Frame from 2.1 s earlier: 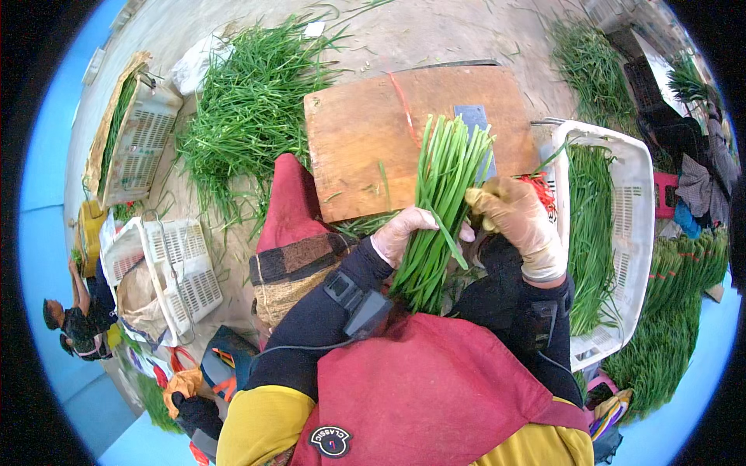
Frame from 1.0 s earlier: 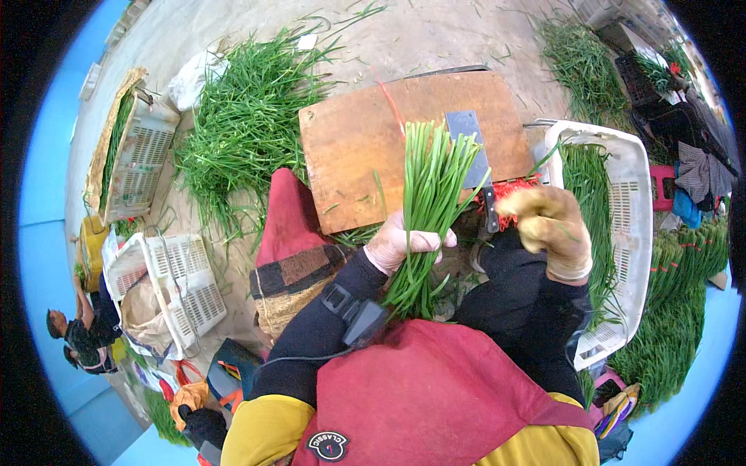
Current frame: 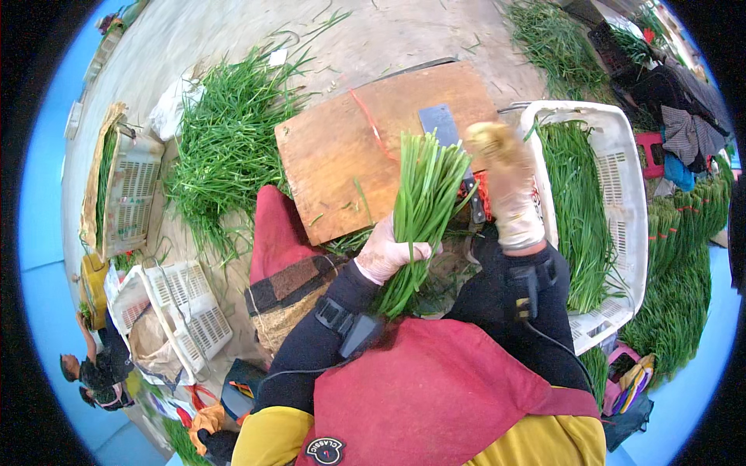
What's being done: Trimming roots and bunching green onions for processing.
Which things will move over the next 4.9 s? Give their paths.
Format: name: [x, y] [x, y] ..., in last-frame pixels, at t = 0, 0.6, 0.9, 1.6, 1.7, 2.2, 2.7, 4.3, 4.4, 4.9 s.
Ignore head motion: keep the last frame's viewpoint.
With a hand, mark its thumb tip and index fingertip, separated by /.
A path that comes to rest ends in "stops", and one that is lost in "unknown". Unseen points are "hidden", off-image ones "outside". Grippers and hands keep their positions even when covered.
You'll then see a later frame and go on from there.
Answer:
bunch of green onions: [418, 217] [179, 232] [146, 207] [373, 122] [380, 126] [382, 149] [378, 151] [391, 145] [392, 146] [385, 148]
red plastic tie strip: [377, 133] [377, 133] [377, 133] [398, 159] [404, 161] [407, 177] [417, 177] stops
left hand: [433, 247]/[438, 219] [181, 215]/[181, 192] [180, 189]/[162, 173] [365, 133]/[379, 87] [376, 135]/[388, 91] [373, 168]/[387, 112] [374, 167]/[382, 114] [397, 177]/[388, 116] [396, 177]/[385, 115] [394, 171]/[385, 114]
right hand: [476, 136]/[475, 126] [381, 217]/[368, 183] [375, 247]/[370, 234] [424, 175]/[423, 175] [426, 181]/[423, 180] [425, 198]/[421, 195] [412, 154]/[410, 163] [428, 104]/[421, 98] [426, 106]/[418, 98] [431, 114]/[425, 113]

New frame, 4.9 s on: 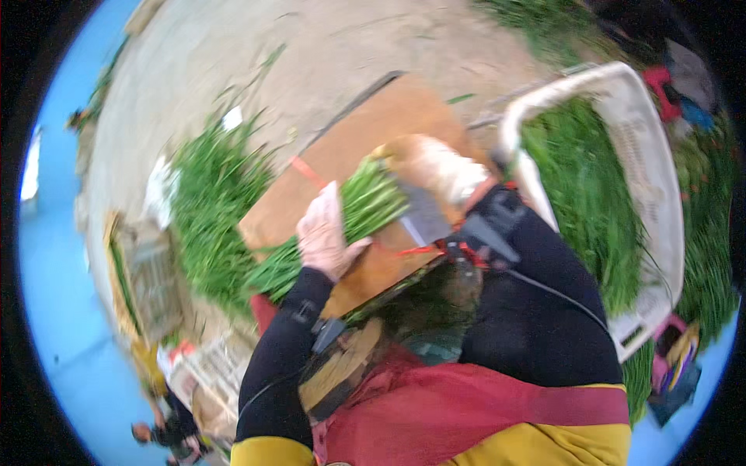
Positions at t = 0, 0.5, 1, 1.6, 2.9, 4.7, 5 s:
bunch of green onions: [346, 221] [338, 232] [338, 231] [337, 233] [342, 215] stops
single green onion leaf: hidden hidden [421, 25] [313, 80] hidden hidden hidden
left hand: [366, 240]/[332, 184] [367, 243]/[342, 187] [369, 245]/[338, 188] [370, 247]/[348, 191] [357, 232]/[331, 184] [352, 231]/[332, 184] unknown
right hand: [387, 159]/[382, 156] [375, 168]/[364, 162] [477, 37]/[472, 29] [388, 62]/[372, 60] [612, 288]/[636, 285] [612, 286]/[629, 282] [597, 294]/[628, 278]

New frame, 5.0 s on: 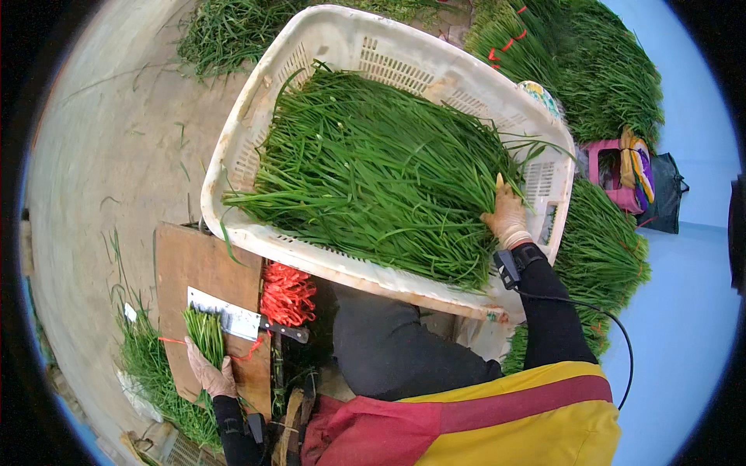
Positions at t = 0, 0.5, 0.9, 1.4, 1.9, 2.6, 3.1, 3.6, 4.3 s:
bunch of green onions: [208, 345] [205, 347] [203, 348] [205, 348] [207, 343] [210, 326] [211, 319] [205, 305] [208, 344]
bunch of green onions: hidden hidden hidden [449, 174] [449, 162] [492, 113] [502, 153] [549, 174] [516, 218]
right hand: [482, 215]/[503, 172] [518, 197]/[523, 188] [473, 214]/[500, 171] [495, 198]/[499, 168] [482, 208]/[501, 169] [502, 192]/[501, 177] [498, 223]/[488, 217] [526, 264]/[512, 228] [502, 324]/[492, 291]

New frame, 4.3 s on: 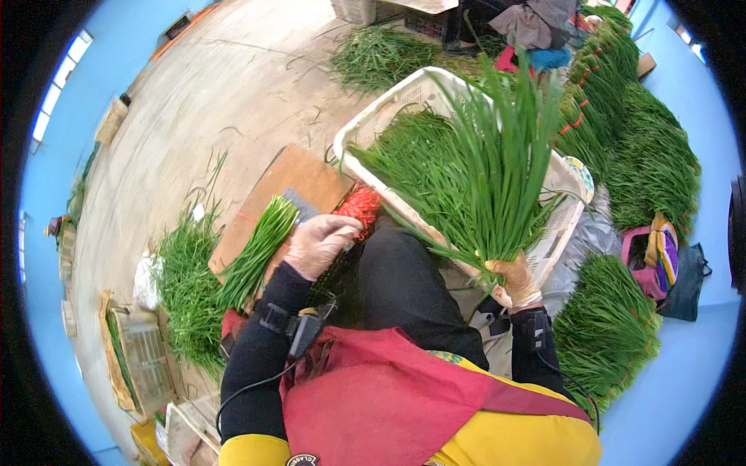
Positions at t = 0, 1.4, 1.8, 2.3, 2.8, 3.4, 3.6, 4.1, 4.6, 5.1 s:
bunch of green onions: [504, 181] [290, 275] [266, 287] [234, 306] [239, 329] [190, 370] [180, 371] [200, 364] [189, 381] [174, 386]
left hand: [351, 230]/[358, 225] [223, 288]/[275, 220] [207, 292]/[238, 238] [197, 319]/[210, 307] [261, 325]/[262, 316] [97, 371]/[127, 377] [85, 385]/[111, 390] [97, 393]/[113, 392] [95, 419]/[111, 415] [98, 434]/[127, 426]
right hand: [489, 260]/[488, 238] [396, 341]/[375, 313] [385, 340]/[362, 321] [341, 332]/[319, 309] [300, 339]/[255, 277] [310, 308]/[304, 300] [331, 287]/[333, 289] [277, 306]/[253, 327] [336, 320]/[341, 325] [286, 344]/[283, 339]

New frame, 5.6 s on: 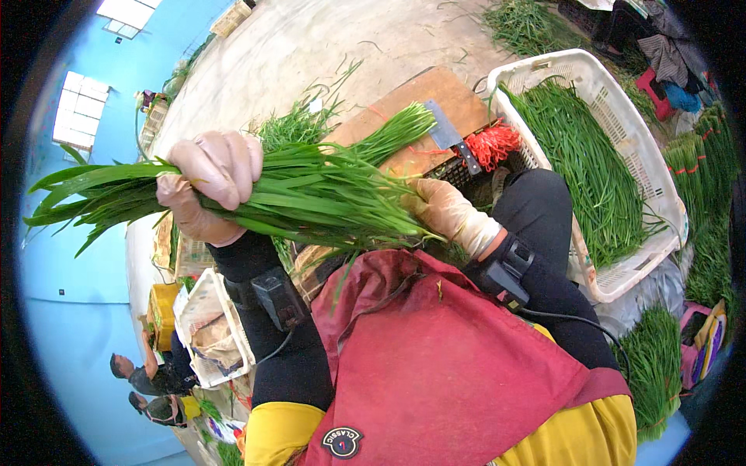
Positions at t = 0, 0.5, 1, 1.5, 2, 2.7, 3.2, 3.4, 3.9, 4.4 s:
bunch of green onions: [266, 192] [244, 187] [314, 212] [328, 248] stops
left hand: [158, 182]/[215, 191] [111, 208]/[155, 207] [189, 194]/[206, 205] [238, 255]/[252, 254] [243, 258]/[257, 262] [247, 255]/[262, 255] stops
right hand: [403, 194]/[395, 189] [439, 191]/[437, 177] [427, 182]/[415, 181] [482, 187]/[472, 185] [379, 232]/[388, 236] [380, 221]/[387, 192] [366, 221]/[362, 210] [376, 214]/[376, 206] [455, 211]/[452, 193] [371, 218]/[369, 211]

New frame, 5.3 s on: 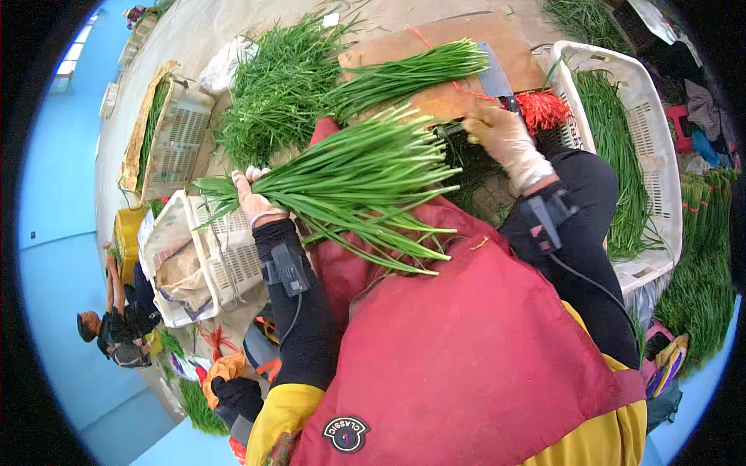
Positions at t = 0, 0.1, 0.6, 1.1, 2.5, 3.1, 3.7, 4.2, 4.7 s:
bunch of green onions: [335, 179] [333, 176] [323, 170] [318, 168] [329, 176] [328, 181] stops
left hand: [229, 172]/[246, 176] [228, 176]/[245, 181] [216, 183]/[235, 177] [211, 196]/[230, 188] [227, 192]/[243, 194] [226, 194]/[240, 199] [228, 194]/[239, 200] [222, 199]/[236, 199] [220, 198]/[237, 197]
right hand: [460, 124]/[462, 125] [501, 147]/[498, 146] [412, 222]/[436, 216] [461, 183]/[472, 180] [410, 190]/[397, 168] [412, 182]/[410, 173] [440, 148]/[433, 144] [448, 143]/[441, 149] [425, 163]/[425, 162]

